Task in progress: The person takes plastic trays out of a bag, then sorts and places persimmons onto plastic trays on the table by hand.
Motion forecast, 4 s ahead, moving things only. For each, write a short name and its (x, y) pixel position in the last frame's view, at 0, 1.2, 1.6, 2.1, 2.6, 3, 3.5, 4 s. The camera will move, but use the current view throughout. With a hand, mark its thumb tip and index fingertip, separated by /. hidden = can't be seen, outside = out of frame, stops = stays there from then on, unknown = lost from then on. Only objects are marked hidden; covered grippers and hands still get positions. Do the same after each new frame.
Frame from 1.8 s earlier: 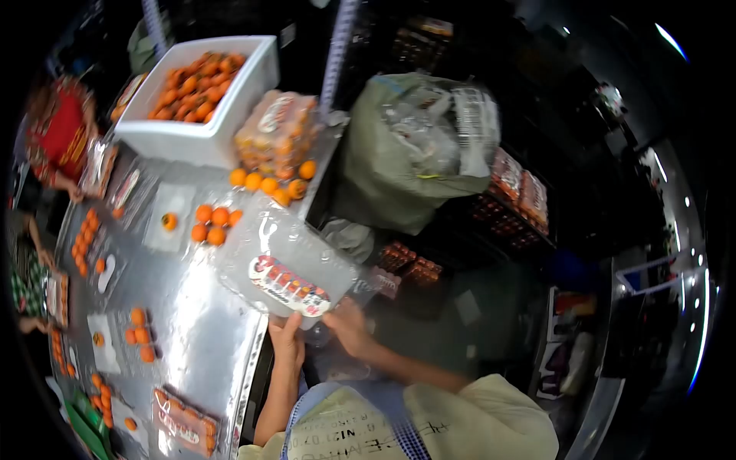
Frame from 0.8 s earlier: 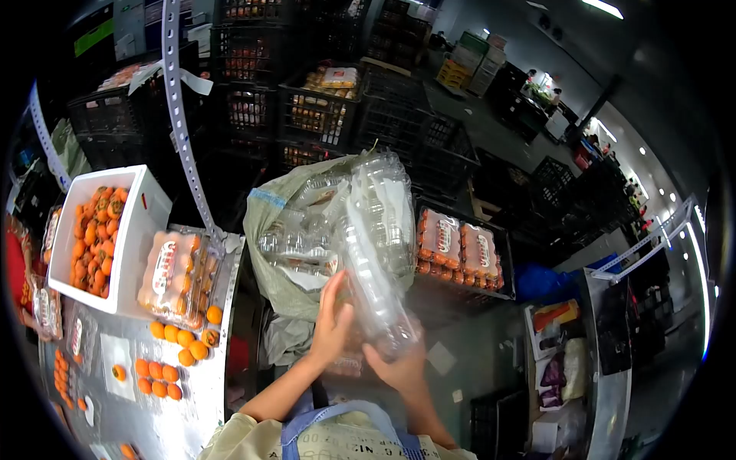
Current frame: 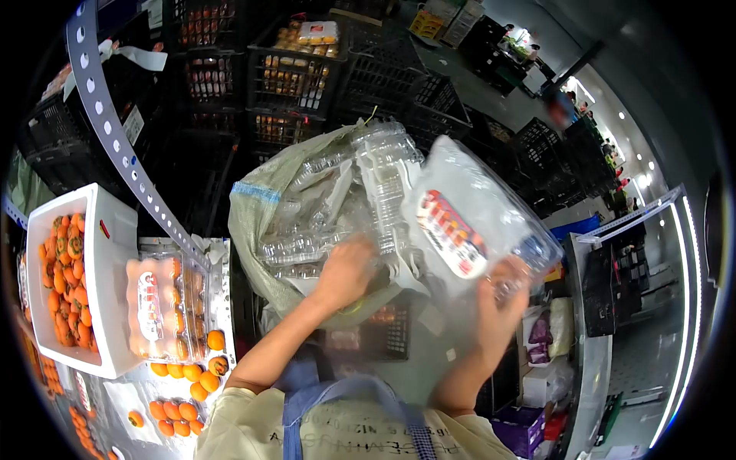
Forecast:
empty clear clamshell tray with label: (477, 224) (434, 274) (409, 316) (370, 271) (381, 219) (349, 206) (341, 202) (354, 199)
left hand: (371, 272)/(371, 243) (359, 261)/(357, 243) (346, 256)/(361, 244) (354, 260)/(372, 249) (355, 279)/(369, 274) (352, 280)/(359, 276) (341, 274)/(341, 269) (352, 253)/(371, 224)
right hand: (479, 284)/(502, 256) (428, 336)/(455, 304) (423, 360)/(437, 330) (369, 331)/(392, 297) (356, 237)/(382, 222) (341, 220)/(356, 207) (340, 255)/(351, 231) (360, 261)/(378, 230)

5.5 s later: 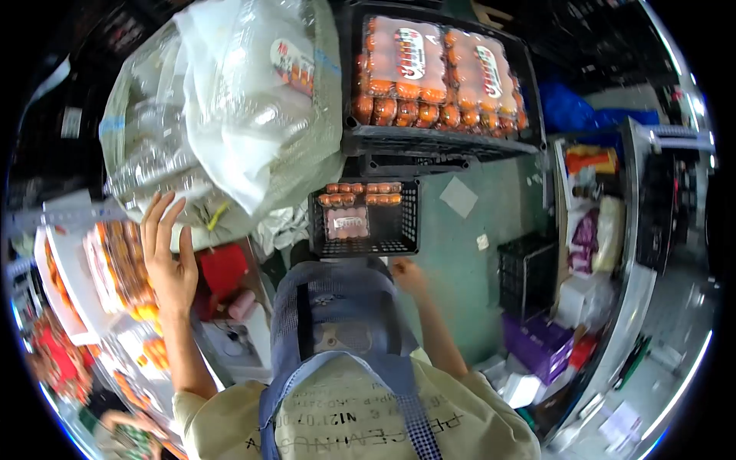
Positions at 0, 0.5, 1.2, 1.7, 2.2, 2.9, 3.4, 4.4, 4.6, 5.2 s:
clear clamshell tray full of persimmons: (346, 222) (346, 222) (346, 222) (346, 222) (346, 222) (343, 223) (369, 226) (296, 423) (265, 428) (221, 423)
left hand: (181, 229)/(180, 202) (312, 363)/(308, 350) (344, 408)/(336, 402) (361, 360)/(354, 352) (375, 286)/(370, 280) (372, 278)/(368, 274) (383, 310)/(382, 306) (305, 442)/(296, 432) (277, 449)/(268, 443) (234, 445)/(235, 438)
right hand: (392, 268)/(393, 262) (309, 104)/(321, 133) (305, 133)/(302, 141) (402, 265)/(404, 265) (368, 232)/(375, 229) (347, 229)/(349, 227) (376, 233)/(378, 227) (299, 429)/(298, 418) (262, 430)/(260, 420) (202, 418)/(209, 411)

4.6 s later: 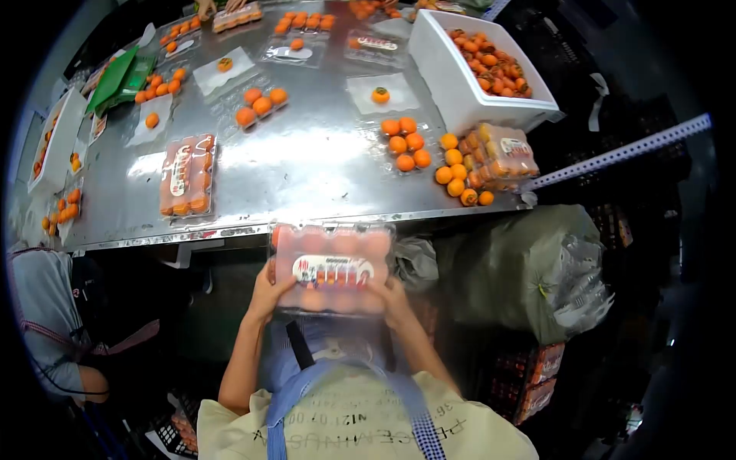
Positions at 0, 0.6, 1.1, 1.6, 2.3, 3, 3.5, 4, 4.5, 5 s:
clear clamshell tray full of persimmons: (331, 269) (317, 184) (307, 165) (308, 163) (303, 155) (287, 159) (298, 159) (298, 154) (306, 165) (312, 174)
thin white foam sheet: hidden hidden hidden hidden hidden hidden (371, 174) (371, 174) (370, 177) (386, 212)
left hand: (295, 278)/(289, 256) (287, 193)/(281, 192) (262, 180)/(271, 185) (263, 202)/(264, 195) (264, 196)/(258, 185) (262, 196)/(255, 179) (266, 210)/(261, 192) (265, 123)/(259, 118) (277, 106)/(285, 118) (290, 110)/(295, 124)
right hand: (368, 283)/(364, 274) (353, 172)/(346, 181) (342, 172)/(351, 174) (268, 201)/(255, 185) (263, 188)/(255, 180) (261, 118)/(250, 107) (294, 79)/(298, 73) (312, 78)/(313, 73) (352, 152)/(376, 132) (383, 194)/(401, 180)

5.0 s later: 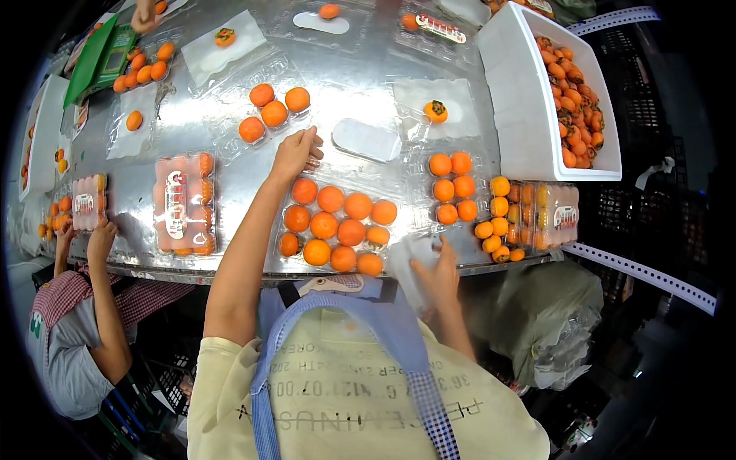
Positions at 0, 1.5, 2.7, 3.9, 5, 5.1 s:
thin white foam sheet: (414, 270) (358, 142) (340, 150) (323, 151) (323, 131) (324, 130)
open clamshell tray with four persimmons: (265, 103) (265, 103) (216, 168) (217, 215) stops
left hand: (313, 130)/(320, 144) (321, 142)/(315, 145) (218, 207)/(225, 208) (293, 158)/(283, 150) (318, 153)/(318, 135) (319, 151)/(320, 135)
right hand: (416, 261)/(439, 242) (388, 143)/(400, 133) (373, 149)/(387, 139) (361, 152)/(368, 143) (367, 122)/(378, 110) (371, 154)/(383, 141)

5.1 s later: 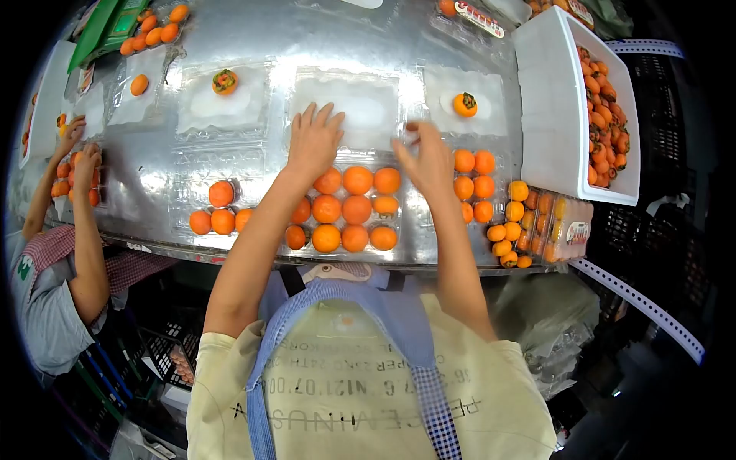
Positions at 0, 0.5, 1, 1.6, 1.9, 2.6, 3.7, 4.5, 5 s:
small yellow-orange persimmon: (385, 205) (384, 212) (381, 136) (362, 94) stops
red-orange persimmon: (357, 208) (357, 208) (357, 208) (357, 208) (357, 208) (357, 208) (361, 211) (361, 214) (355, 242)
left hand: (338, 131)/(340, 114) (332, 130)/(341, 115) (329, 130)/(342, 113) (291, 170)/(290, 150) (290, 227)/(280, 205) (300, 214)/(286, 192) (302, 238)/(299, 215) (313, 241)/(314, 223) (358, 257)/(347, 206)
right hand: (395, 142)/(410, 130) (380, 220)/(395, 201) (379, 146)/(395, 127) (388, 155)/(398, 140) (401, 219)/(408, 208) (398, 223)/(412, 206) (364, 219)/(374, 194) (365, 218)/(369, 194) (376, 222)/(362, 212)

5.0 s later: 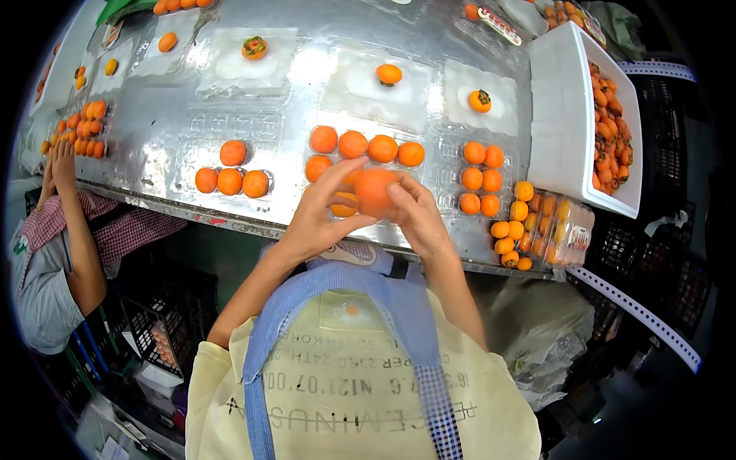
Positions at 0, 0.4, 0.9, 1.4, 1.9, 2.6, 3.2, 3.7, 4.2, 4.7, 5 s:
red-orange persimmon: (375, 191) (359, 187) (363, 188) (517, 155) hidden hidden hidden hidden hidden hidden hidden
red-orange persimmon: (324, 139) (324, 139) (324, 139) (324, 139) (324, 139) (319, 139) (322, 141) (322, 175) (331, 196) (402, 235) (434, 242)
left hand: (371, 217)/(367, 163) (351, 196)/(359, 163) (341, 180)/(355, 168) (327, 192)/(337, 179) (299, 183)/(301, 167) (284, 184)/(288, 171) (302, 181)/(289, 147) (331, 199)/(318, 150) (346, 216)/(325, 172) (409, 250)/(396, 214) (431, 259)/(431, 223)
right hand: (393, 182)/(378, 177) (372, 207)/(374, 179) (361, 207)/(371, 178) (517, 152)/(505, 146) (566, 143)/(583, 135) (323, 151)/(328, 125) (331, 134)/(328, 132) (335, 173)/(322, 162) (339, 211)/(340, 173) (404, 251)/(396, 213) (438, 251)/(420, 220)

